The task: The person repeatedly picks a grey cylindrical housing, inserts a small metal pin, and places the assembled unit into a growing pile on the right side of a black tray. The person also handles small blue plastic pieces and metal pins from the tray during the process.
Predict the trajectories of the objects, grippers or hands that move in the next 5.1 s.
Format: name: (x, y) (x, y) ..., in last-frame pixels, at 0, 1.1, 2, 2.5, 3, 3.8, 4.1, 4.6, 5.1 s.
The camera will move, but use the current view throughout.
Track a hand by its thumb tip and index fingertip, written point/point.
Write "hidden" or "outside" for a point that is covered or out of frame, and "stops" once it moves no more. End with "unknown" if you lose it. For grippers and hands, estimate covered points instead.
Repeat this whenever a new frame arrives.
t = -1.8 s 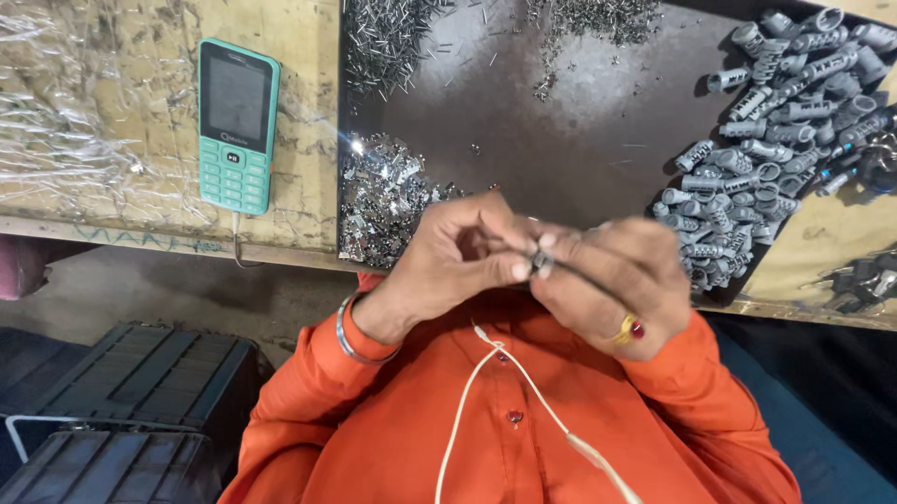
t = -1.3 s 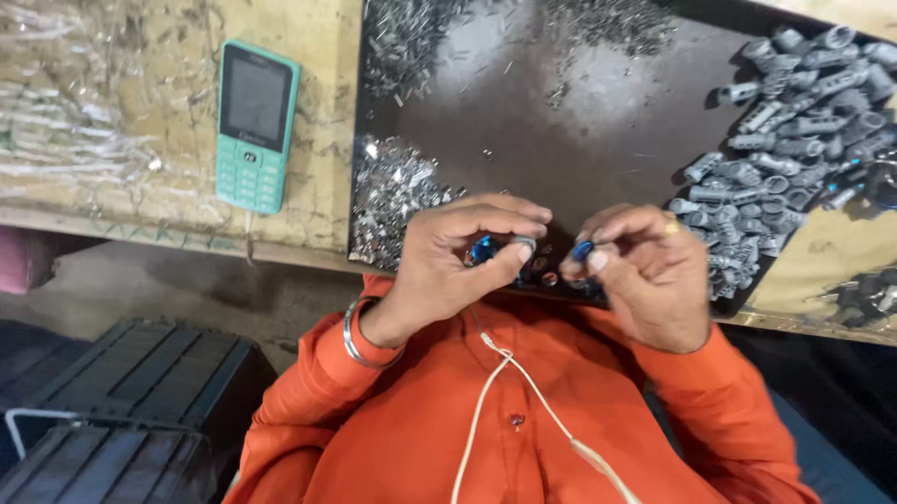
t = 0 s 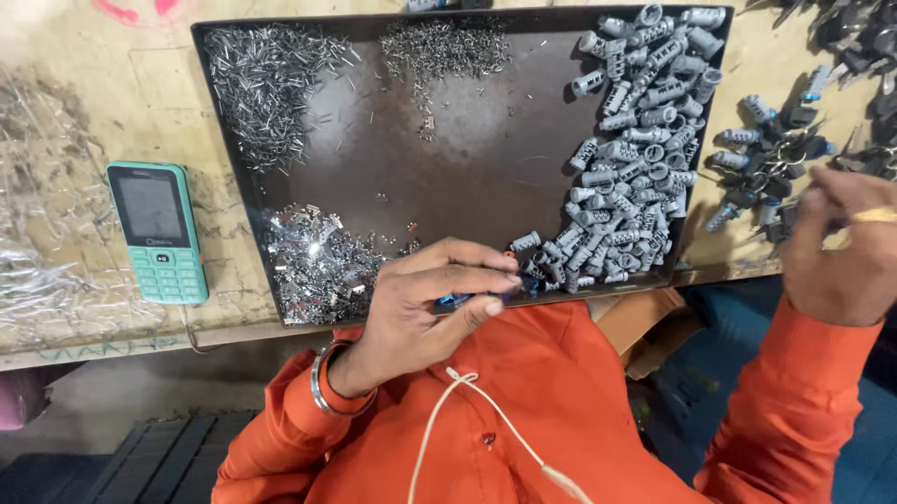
bunch of keys with grey lock cylinders: (768, 161) (720, 233) hidden hidden hidden hidden hidden hidden hidden
small metal shutter plate: hidden hidden (361, 242) hidden hidden (453, 248) (473, 254) (476, 265) (431, 258)
left hand: (498, 302)/(507, 283) (578, 310)/(562, 278) (343, 253)/(333, 243) (644, 358)/(648, 312) (721, 397)/(734, 343) (444, 250)/(448, 235) (459, 252)/(470, 246) (465, 267)/(480, 266) (419, 259)/(422, 259)
right hand: (820, 210)/(818, 184) (653, 236)/(674, 212) (407, 214)/(408, 206) unknown

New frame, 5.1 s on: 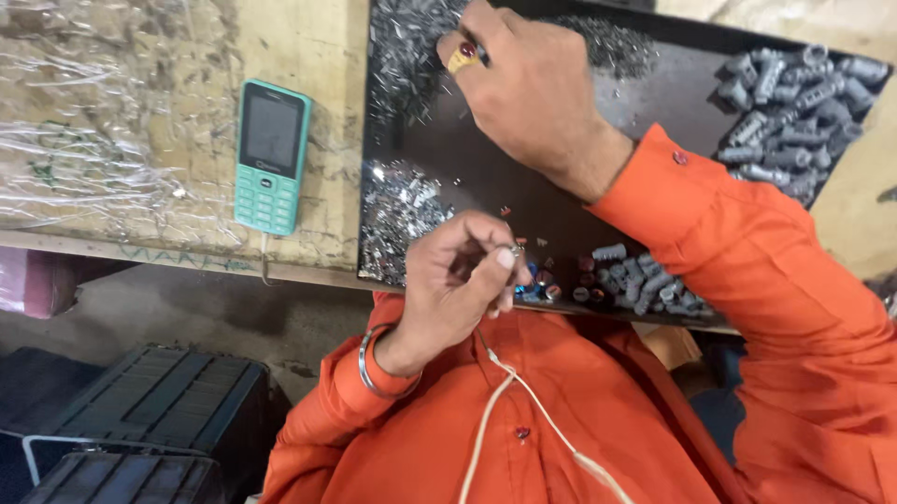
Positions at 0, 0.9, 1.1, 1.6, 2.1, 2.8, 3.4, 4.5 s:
small metal shutter plate: (514, 251) (487, 230) (475, 221) (485, 239) (492, 237) (520, 262) (525, 275) (548, 272)
left hand: (503, 249)/(505, 250) (482, 236)/(480, 234) (471, 225)/(468, 224) (480, 242)/(478, 238) (489, 243)/(487, 243) (512, 262)/(504, 263) (516, 277)/(509, 277) (535, 277)/(532, 274)
right hand: (463, 69)/(457, 50) (437, 58)/(467, 51) (468, 179)/(471, 171) (472, 79)/(470, 76) (527, 257)/(520, 242) (532, 274)/(541, 260) (544, 282)/(548, 276) (706, 135)/(722, 106)

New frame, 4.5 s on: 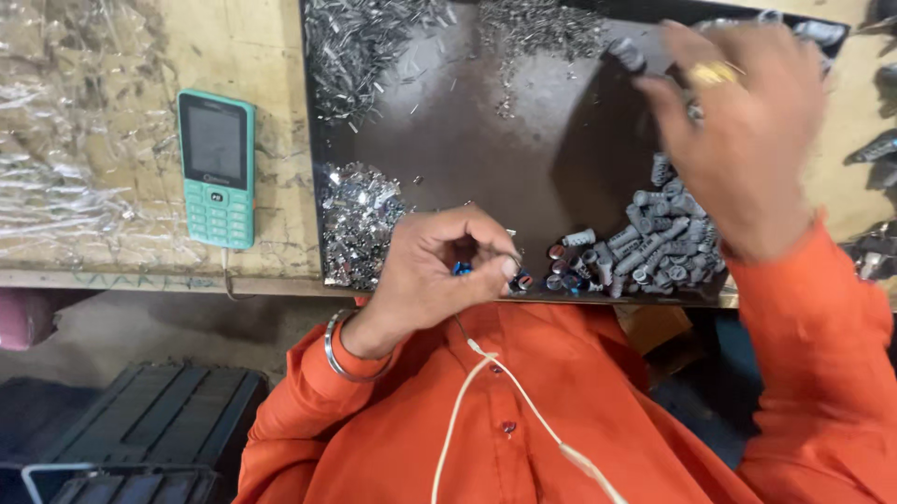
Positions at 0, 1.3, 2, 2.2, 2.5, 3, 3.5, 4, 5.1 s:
grey cylindrical housing: (628, 56) (521, 226) (439, 227) (462, 248) (523, 254) (512, 301) (546, 285) (539, 275) (554, 344)
small blue cap: hidden hidden hidden (523, 249) (531, 261) (516, 306) (558, 291) (551, 280) (559, 354)
left hand: (503, 268)/(500, 264) (511, 249)/(501, 232) (436, 247)/(438, 226) (458, 255)/(460, 235) (509, 262)/(517, 243) (513, 312)/(528, 290) (551, 285)/(565, 269) (546, 283)/(557, 265) (546, 355)/(548, 336)
right hand: (666, 108)/(679, 77) (534, 246)/(535, 232) (529, 264)/(508, 253) (540, 256)/(537, 240) (553, 270)/(554, 253) unknown

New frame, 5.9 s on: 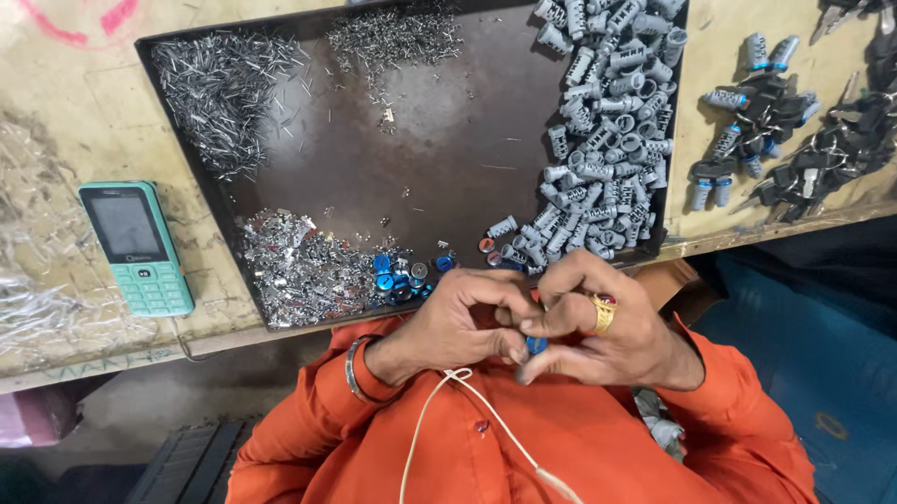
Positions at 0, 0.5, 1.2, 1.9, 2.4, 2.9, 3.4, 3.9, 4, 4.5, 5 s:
grey cylindrical housing: (528, 337) (501, 307) (488, 278) (559, 263) hidden hidden hidden hidden hidden hidden hidden
small blue cap: (535, 344) (508, 313) (495, 281) hidden hidden hidden hidden hidden hidden hidden hidden
bunch of keys with grey lock cylinders: (753, 123) (756, 129) (851, 133) (578, 296) (770, 87) (730, 61) stops
small metal shutter plate: hidden hidden hidden hidden hidden hidden hidden (434, 238) (435, 246) (449, 261) (414, 259)
left hand: (530, 354)/(528, 330) (510, 320)/(517, 300) (505, 292)/(498, 255) (535, 277)/(543, 249) (434, 246)/(421, 227) (402, 242)/(383, 211) (408, 185)/(397, 177) (423, 245)/(424, 231) (420, 245)/(429, 234) (439, 264)/(454, 261) (406, 265)/(409, 267)
right hand: (533, 382)/(543, 329) (814, 115)/(833, 94) (773, 157)/(803, 139) (573, 258)/(599, 249) (740, 64)/(745, 59) (426, 197)/(421, 184) (509, 105)/(513, 96) (496, 74)/(493, 70) (477, 180)/(480, 174) (469, 253)/(465, 251) (474, 203)/(443, 196)

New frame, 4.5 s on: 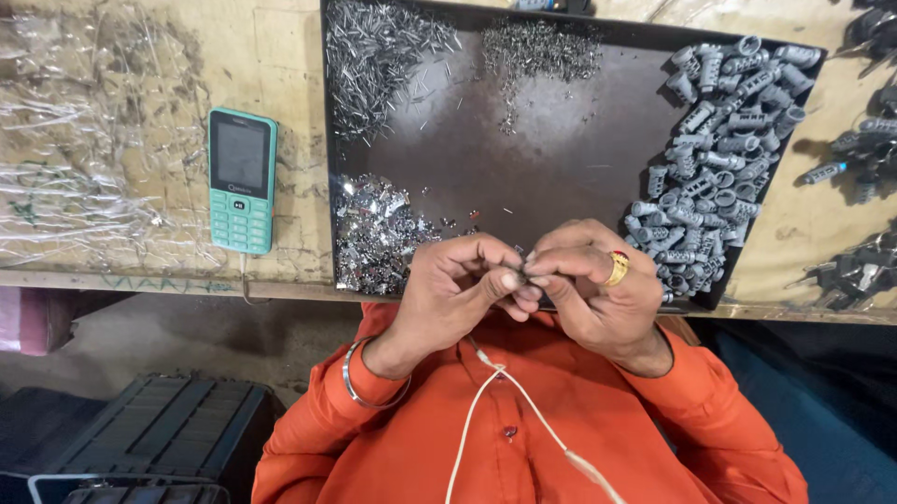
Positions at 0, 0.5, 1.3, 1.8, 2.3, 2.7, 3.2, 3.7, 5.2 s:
bunch of keys with grey lock cylinders: (863, 157) (863, 157) (863, 157) (863, 157) (863, 157) (863, 157) (863, 157) (863, 157) (882, 178)
grey cylindrical housing: hidden hidden hidden hidden hidden (537, 283) (534, 287) (526, 264) (543, 287)
small metal shutter plate: (521, 272) (487, 262) (505, 267) (522, 281) (531, 278) (523, 286) hidden hidden hidden
left hand: (512, 272)/(523, 273) (478, 265)/(479, 268) (500, 268)/(494, 270) (515, 288)/(506, 288) (527, 279)/(519, 276) (520, 291)/(507, 287) (517, 288)/(509, 286) (512, 266)/(517, 244) (531, 300)/(544, 283)
right hand: (543, 269)/(542, 266) (545, 224)/(518, 210) (524, 272)/(526, 263) (542, 277)/(544, 248) (547, 245)/(542, 215) (542, 289)/(540, 273) (535, 289)/(538, 282) (568, 260)/(557, 253) (834, 179)/(860, 158)

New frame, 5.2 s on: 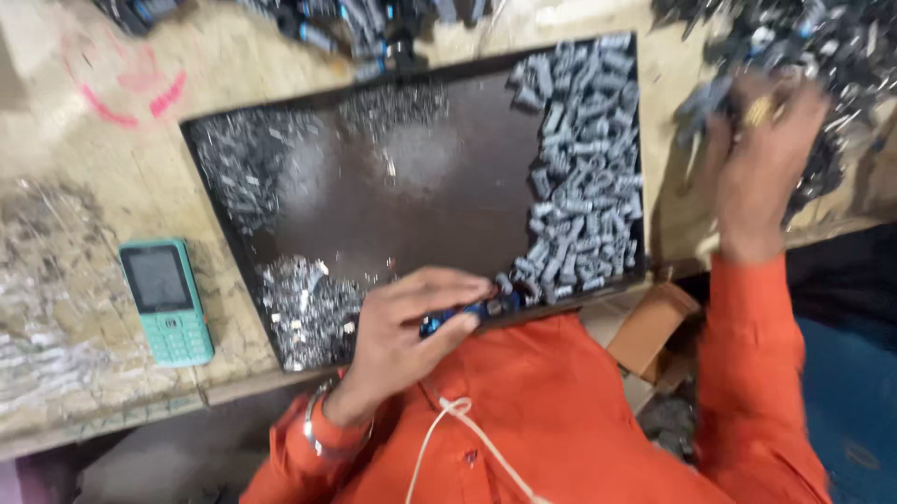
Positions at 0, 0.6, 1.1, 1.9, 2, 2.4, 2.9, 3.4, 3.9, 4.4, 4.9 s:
bunch of keys with grey lock cylinders: (729, 119) (710, 151) (769, 170) (812, 110) (762, 205) (547, 344) hidden hidden hidden hidden hidden
grey cylindrical housing: (474, 307) (468, 307) (472, 311) (475, 305) (473, 305) (495, 313) hidden hidden hidden hidden hidden
small metal shutter plate: hidden hidden hidden hidden hidden hidden hidden hidden (390, 282) (392, 285) (433, 291)
left hand: (467, 322)/(472, 303) (484, 320)/(483, 293) (480, 321)/(483, 296) (482, 316)/(482, 290) (486, 313)/(485, 286) (489, 319)/(480, 287) (396, 304)/(357, 264) (377, 295)/(366, 280) (382, 294)/(372, 277) (395, 288)/(388, 274) (427, 294)/(432, 283)
right hand: (699, 130)/(709, 106) (696, 213)/(680, 188) (893, 139)/(876, 120) (793, 123)/(828, 101) (730, 199)/(768, 167) (531, 316)/(541, 305) (429, 149)/(419, 121) (400, 287)/(392, 272) (401, 277)/(393, 280) (494, 135)/(496, 124) (506, 96)/(506, 83)

